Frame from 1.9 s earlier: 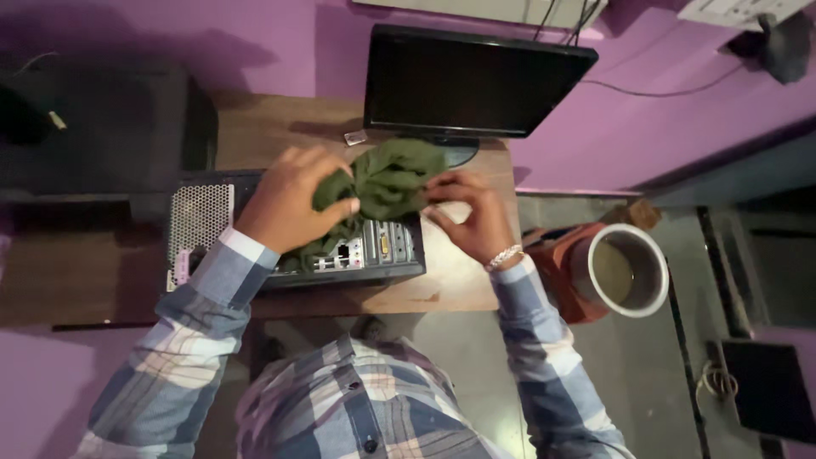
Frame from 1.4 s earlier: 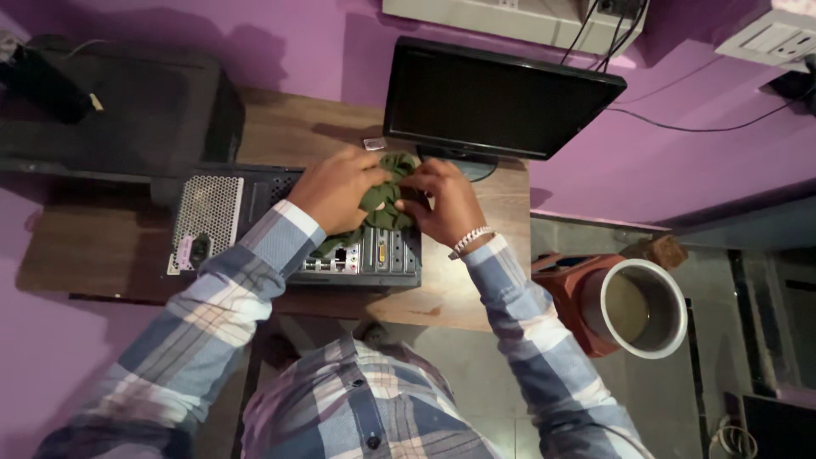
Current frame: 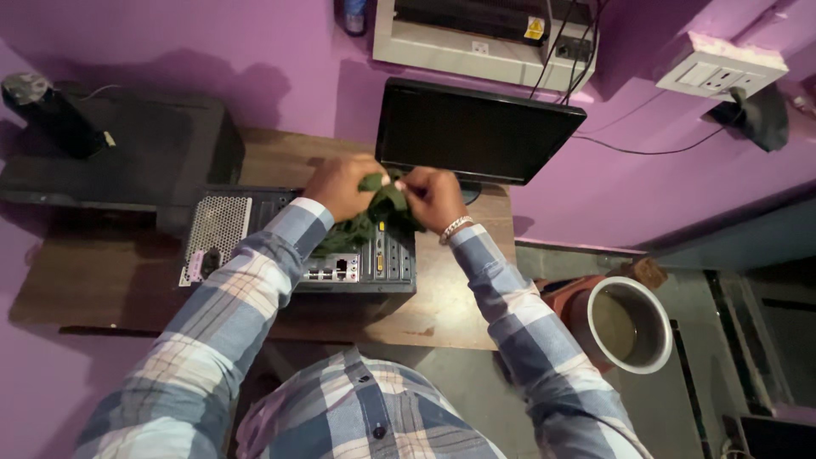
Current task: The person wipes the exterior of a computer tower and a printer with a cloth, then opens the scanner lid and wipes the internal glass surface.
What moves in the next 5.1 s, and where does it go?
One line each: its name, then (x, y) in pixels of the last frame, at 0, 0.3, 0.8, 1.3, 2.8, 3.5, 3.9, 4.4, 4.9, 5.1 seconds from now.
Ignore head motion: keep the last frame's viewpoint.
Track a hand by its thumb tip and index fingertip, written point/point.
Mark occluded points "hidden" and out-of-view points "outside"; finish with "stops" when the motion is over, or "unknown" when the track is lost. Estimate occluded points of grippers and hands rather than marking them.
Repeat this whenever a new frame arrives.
dark green cloth: (376, 210) (338, 143) (416, 246) (407, 230) (435, 254) (396, 235) (377, 200) (439, 217) (435, 299) (357, 197)
left hand: (387, 185)/(385, 177) (329, 98)/(320, 91) (397, 306)/(396, 221) (309, 287)/(298, 191) (325, 289)/(311, 184) (323, 291)/(312, 190) (328, 292)/(315, 191) (327, 291)/(311, 192) (324, 294)/(311, 189) (274, 305)/(294, 184)
right hand: (400, 187)/(402, 185) (431, 162)/(450, 100) (402, 261)/(428, 194) (393, 227)/(400, 188) (449, 241)/(434, 216) (447, 244)/(416, 212) (400, 237)/(378, 201) (461, 224)/(463, 189) (445, 280)/(424, 241) (378, 201)/(379, 159)

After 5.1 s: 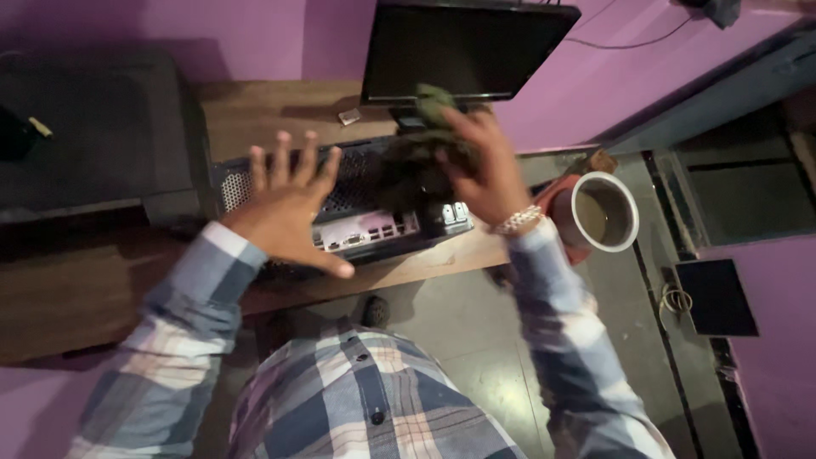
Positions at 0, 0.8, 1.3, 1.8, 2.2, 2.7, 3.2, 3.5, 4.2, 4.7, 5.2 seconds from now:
dark green cloth: (421, 156) (247, 202) (292, 150) (349, 176) (283, 220) (320, 215) (341, 209) (416, 218) (473, 274) (471, 243) (482, 233)
black computer tower: (339, 204) (338, 201) (315, 199) (312, 199) (322, 192) (328, 193) (329, 193) (328, 195) (336, 194) (339, 204) (348, 216)
left hand: (341, 276)/(330, 148) (270, 287)/(200, 149) (267, 281)/(184, 148) (264, 280)/(189, 148) (267, 274)/(201, 148) (271, 278)/(202, 146) (271, 276)/(206, 146) (273, 276)/(209, 150) (274, 275)/(213, 149) (208, 205)/(232, 195) (220, 201)/(249, 207)
right hand: (442, 156)/(443, 112) (271, 222)/(238, 182) (304, 178)/(292, 141) (375, 219)/(343, 170) (282, 274)/(250, 228) (316, 261)/(289, 234) (336, 254)/(311, 231) (440, 230)/(414, 195) (510, 293)/(515, 251) (486, 224)/(491, 205) (484, 203)/(477, 195)

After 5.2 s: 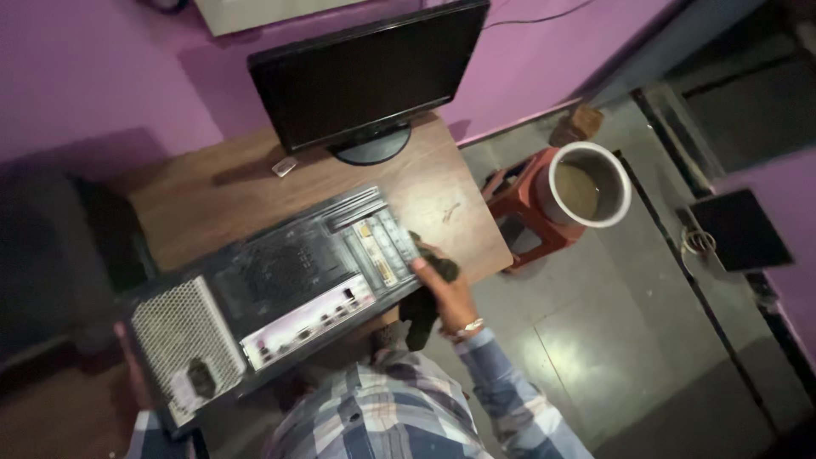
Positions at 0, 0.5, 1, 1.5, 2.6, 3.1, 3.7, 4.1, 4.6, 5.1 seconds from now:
dark green cloth: (427, 293) (484, 264) (538, 223) (540, 206) (526, 193) (502, 212) (483, 185) (489, 213) (389, 279) (342, 332)
black computer tower: (278, 306) (369, 248) (370, 246) (397, 232) (438, 184) (427, 166) (427, 138) stops
left hand: (139, 324)/(184, 309) (296, 244)/(259, 199) (275, 254)/(258, 247) (325, 241)/(298, 231) (383, 177)/(355, 179) (369, 139)/(336, 136) (350, 103)/(300, 97) (300, 185)/(263, 154) (1, 330)/outside outside
right hand: (419, 263)/(417, 246) (504, 212)/(487, 210) (541, 200)/(552, 191) (513, 220)/(522, 180) (535, 164)/(526, 152) (516, 187)/(522, 171) (502, 148)/(492, 151) (482, 176)/(457, 173) (388, 234)/(384, 220) (349, 329)/(362, 303)

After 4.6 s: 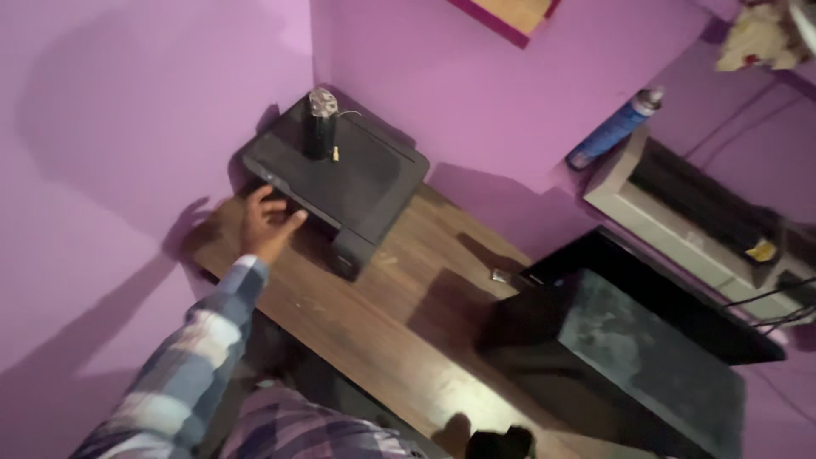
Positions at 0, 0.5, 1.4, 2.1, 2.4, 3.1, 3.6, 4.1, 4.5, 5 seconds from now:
dark green cloth: (500, 444) (442, 443) outside outside outside outside outside outside outside outside
black cylinder with silver top and cable: (320, 125) (319, 135) (488, 186) outside outside (778, 401) (719, 374) (708, 376) (711, 386) (714, 361)
left hand: (303, 215)/(269, 187) (334, 165)/(309, 114) (483, 247)/(503, 143) outside outside outside (807, 446)/(799, 379) (796, 452)/(794, 389) outside/(800, 393) outside
right hand: (540, 414)/(537, 397) (457, 450)/(475, 440) outside outside outside outside/(804, 443) outside/(786, 440) outside outside outside

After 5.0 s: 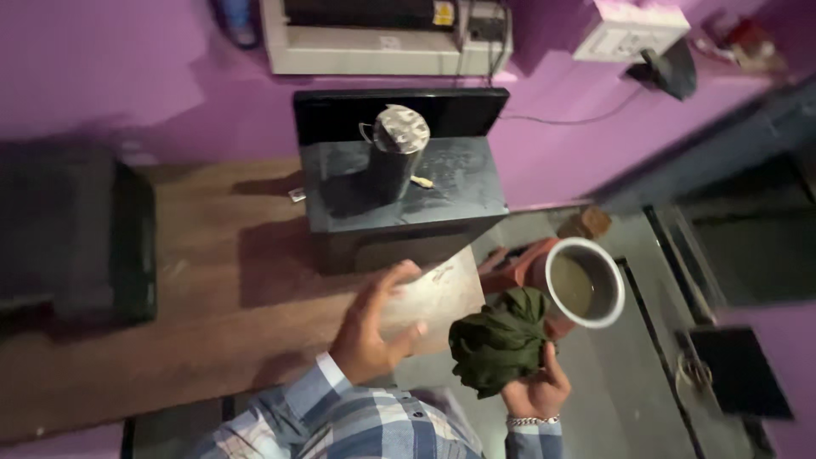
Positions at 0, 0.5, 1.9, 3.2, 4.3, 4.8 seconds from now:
dark green cloth: (500, 340) (335, 368) outside outside outside (17, 234)
black printer: (70, 236) (70, 236) (70, 236) (70, 236) (70, 236) outside
left hand: (425, 324)/(404, 255) (341, 388)/(312, 343) outside outside outside outside
right hand: (551, 345)/(530, 318) (387, 399)/(370, 323) (104, 360)/(100, 320) outside (14, 160)/(13, 116) (114, 231)/(159, 211)

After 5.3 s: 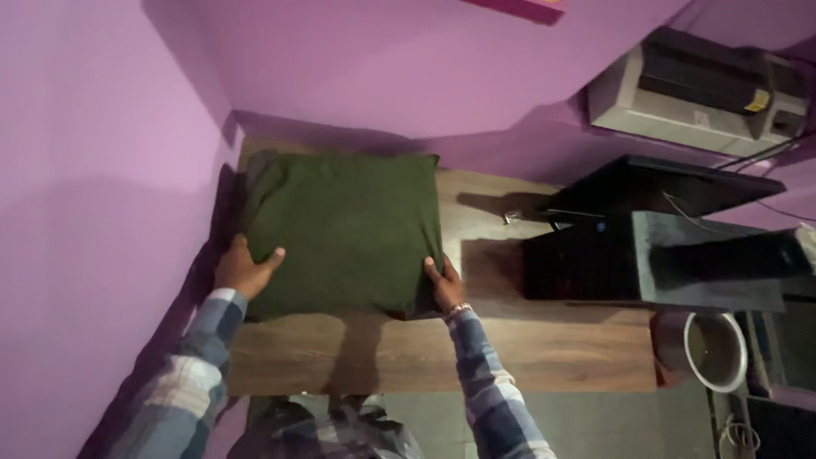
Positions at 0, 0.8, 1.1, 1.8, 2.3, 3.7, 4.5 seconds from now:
dark green cloth: (344, 235) (429, 287) (456, 337) (559, 423) (440, 309) (389, 209) (404, 309)
black printer: (342, 236) (428, 290) (428, 294) (428, 294) (428, 294) (432, 274) (431, 285)
left hand: (282, 253)/(242, 237) (350, 333)/(335, 308) (368, 398)/(353, 386) (534, 450)/(547, 388) (367, 322)/(355, 281) (346, 281)/(340, 266) (340, 296)/(340, 284)
right hand: (429, 260)/(428, 252) (521, 328)/(521, 324) (556, 372)/(550, 372) outside/(595, 416) (481, 355)/(502, 328) (389, 225)/(400, 217) (432, 347)/(419, 328)

